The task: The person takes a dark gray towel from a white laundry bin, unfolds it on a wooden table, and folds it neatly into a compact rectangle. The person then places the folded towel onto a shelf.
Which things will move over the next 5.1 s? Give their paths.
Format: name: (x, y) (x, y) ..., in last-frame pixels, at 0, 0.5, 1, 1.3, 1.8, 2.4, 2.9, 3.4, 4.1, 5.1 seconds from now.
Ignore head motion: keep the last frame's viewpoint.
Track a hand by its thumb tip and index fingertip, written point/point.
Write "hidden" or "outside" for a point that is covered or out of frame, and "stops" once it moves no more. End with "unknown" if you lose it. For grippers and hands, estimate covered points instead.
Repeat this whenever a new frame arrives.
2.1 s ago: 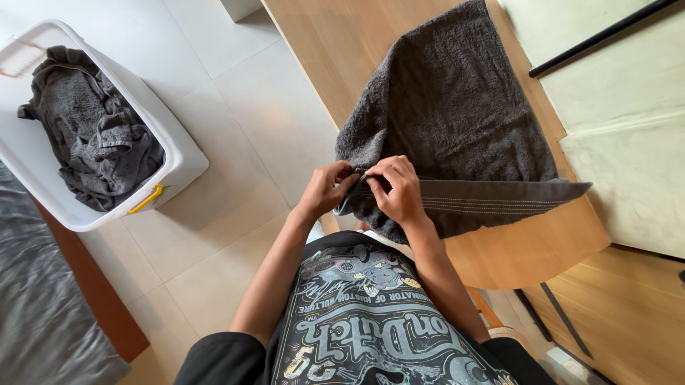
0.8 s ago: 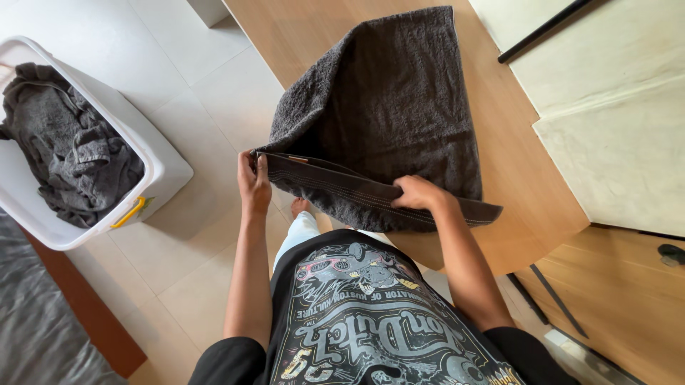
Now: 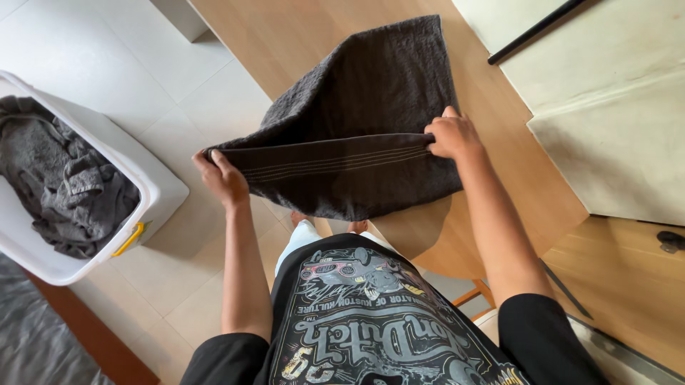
dark gray towel with white stitched stripes: (359, 134) (371, 117) (372, 124) (377, 136) (373, 165) (378, 165) (378, 166) (380, 166) (397, 174) (437, 147)
left hand: (213, 153)/(212, 153) (309, 123)/(301, 124) (376, 141)/(388, 118) (370, 158)/(379, 144) (400, 161)/(424, 144) (394, 169)/(406, 155) (397, 166)/(409, 155) (399, 168)/(415, 150) (283, 93)/(278, 73) (404, 69)/(405, 41)
right hand: (427, 149)/(427, 139) (445, 133)/(447, 125) (433, 161)/(438, 150) (428, 148)/(431, 139) (427, 190)/(419, 179) (451, 126)/(456, 124) (448, 124)/(457, 125) (461, 129)/(473, 126) (545, 185)/(552, 183) (555, 191)/(568, 192)

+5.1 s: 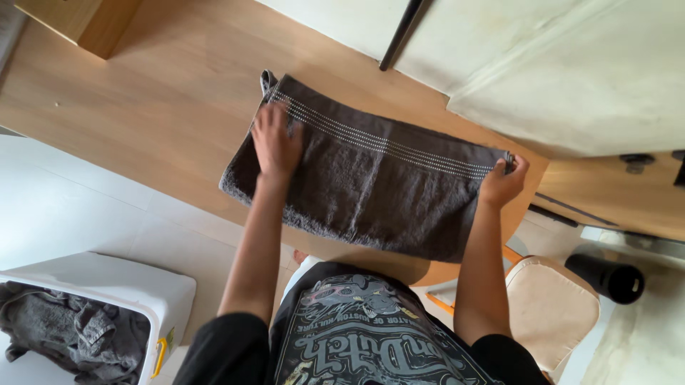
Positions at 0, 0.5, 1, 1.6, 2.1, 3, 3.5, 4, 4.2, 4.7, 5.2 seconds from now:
dark gray towel with white stitched stripes: (369, 176) (367, 175) (368, 175) (367, 174) (360, 162) (342, 167) (347, 161) (342, 158) (345, 159) (344, 160) (344, 167)
left hand: (299, 127)/(286, 103) (288, 138)/(262, 119) (282, 150)/(278, 147) (276, 111)/(272, 117) (244, 139)/(233, 130) (225, 195)/(217, 192) (264, 112)/(257, 104) (237, 97)/(242, 95) (246, 105)/(240, 109) (237, 100)/(225, 97) (233, 94)/(222, 96)
right hand: (502, 160)/(515, 156) (494, 168)/(519, 169) (302, 144)/(315, 137) (305, 113)/(309, 122) (288, 111)/(300, 121) (287, 86)/(291, 86) (282, 93)/(294, 89) (244, 89)/(242, 81) (242, 84)/(245, 76) (367, 135)/(375, 122) (438, 151)/(450, 136)

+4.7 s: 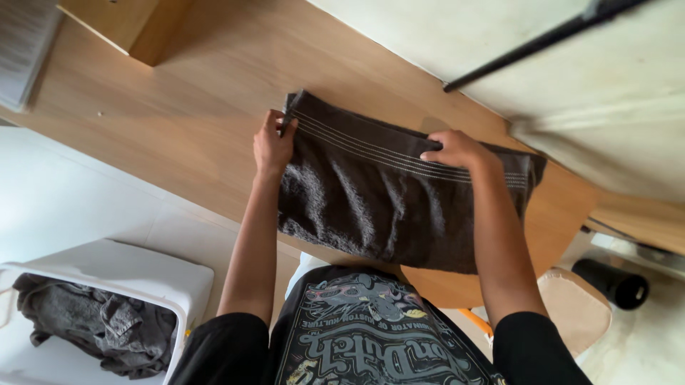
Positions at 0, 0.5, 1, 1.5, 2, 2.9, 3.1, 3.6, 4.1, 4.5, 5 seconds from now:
dark gray towel with white stitched stripes: (401, 187) (399, 193) (404, 185) (403, 186) (395, 187) (394, 186) (394, 184) (388, 216) (402, 263) (402, 193) (398, 178)
left hand: (295, 121)/(281, 116) (292, 116)/(279, 116) (295, 156)/(272, 153) (270, 174)/(248, 177) (325, 233)/(326, 238) (278, 207)/(272, 197) (272, 201)/(261, 189) (254, 219)/(241, 206) (258, 179)/(243, 168) (385, 191)/(369, 161) (379, 203)/(371, 172)
right hand: (425, 161)/(431, 145) (493, 178)/(505, 162) (518, 182)/(532, 178) (518, 181)/(539, 180) (386, 229)/(391, 202) (394, 242)/(392, 217) (439, 258)/(445, 238) (463, 280)/(471, 269) (530, 276)/(536, 257) (463, 207)/(474, 185) (444, 225)/(458, 204)

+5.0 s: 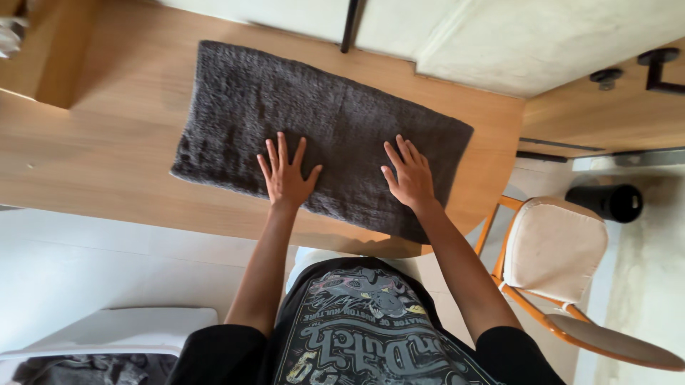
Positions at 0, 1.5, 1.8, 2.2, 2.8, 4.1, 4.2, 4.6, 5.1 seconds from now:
dark gray towel with white stitched stripes: (326, 137) (362, 166) (363, 167) (384, 181) (355, 164) (385, 182) (383, 181) (377, 176) (383, 182)
left hand: (319, 167)/(301, 140) (416, 219)/(407, 202) (413, 244)/(403, 231) (469, 265)/(438, 256) (388, 239)/(366, 241) (409, 251)/(395, 248) (390, 241)/(372, 243) (379, 240)/(353, 251) (445, 221)/(407, 211)
right hand: (384, 168)/(389, 144) (445, 183)/(427, 186) (457, 159)/(440, 168) (465, 174)/(456, 179) (420, 146)/(416, 135) (455, 171)/(431, 168) (441, 158)/(423, 151) (425, 153)/(415, 134) (444, 208)/(417, 194)

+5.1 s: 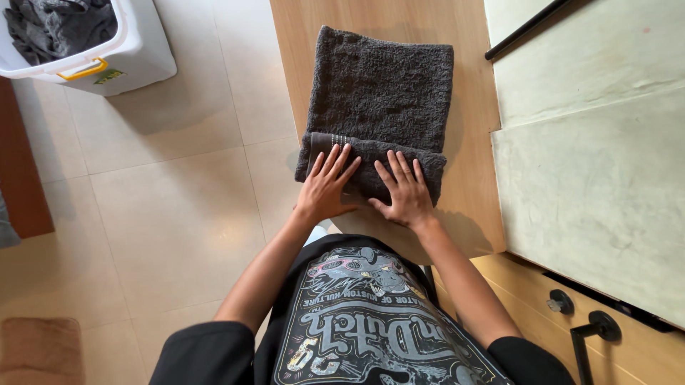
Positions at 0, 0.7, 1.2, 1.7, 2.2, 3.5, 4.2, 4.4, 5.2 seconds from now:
dark gray towel with white stitched stripes: (377, 120) (377, 121) (376, 172) (379, 170) (383, 169) (382, 169) (385, 172) (385, 178) (375, 175)
left hand: (361, 204)/(357, 158) (334, 180)/(349, 155) (345, 171)/(338, 145) (338, 176)/(314, 137) (324, 155)/(312, 155) (320, 168)/(307, 175) (310, 161)/(308, 172) (314, 160)/(311, 172) (308, 133)/(302, 144)
right hand: (373, 199)/(378, 161) (396, 195)/(377, 166) (404, 177)/(406, 160) (426, 188)/(437, 169) (437, 177)/(438, 171) (449, 179)/(445, 181) (455, 182)/(453, 179) (454, 181)/(448, 179) (449, 183)/(437, 182)

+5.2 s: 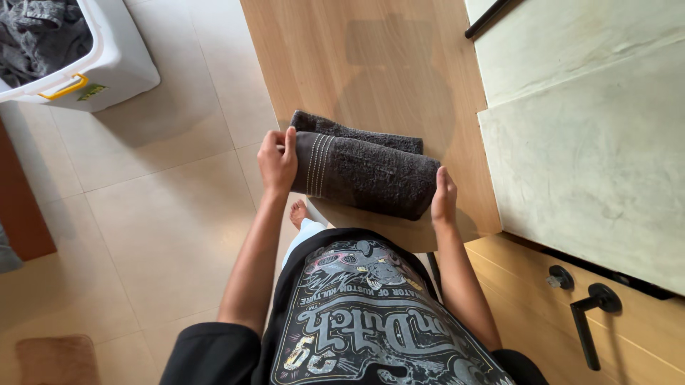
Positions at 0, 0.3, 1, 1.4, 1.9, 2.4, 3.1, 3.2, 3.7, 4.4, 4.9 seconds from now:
dark gray towel with white stitched stripes: (364, 167) (368, 166) (364, 159) (362, 156) (352, 160) (355, 151) (350, 140) (348, 139) (354, 142) (311, 129) (195, 87)
left hand: (292, 130)/(287, 142) (301, 144)/(295, 143) (363, 159)/(358, 131) (357, 154)/(358, 132) (324, 160)/(311, 156) (312, 150)/(316, 146) (363, 164)/(341, 129) (361, 164)/(339, 128) (337, 156)/(311, 140) (300, 141)/(271, 128) (161, 88)/(198, 92)
right hand: (440, 168)/(429, 169) (428, 165)/(435, 161) (391, 157)/(406, 131) (368, 158)/(381, 129) (365, 156)/(391, 144) (369, 138)/(365, 130) (345, 129)/(339, 97) (346, 128)/(341, 95) (375, 136)/(393, 130) (316, 120)/(325, 117) (185, 69)/(207, 73)

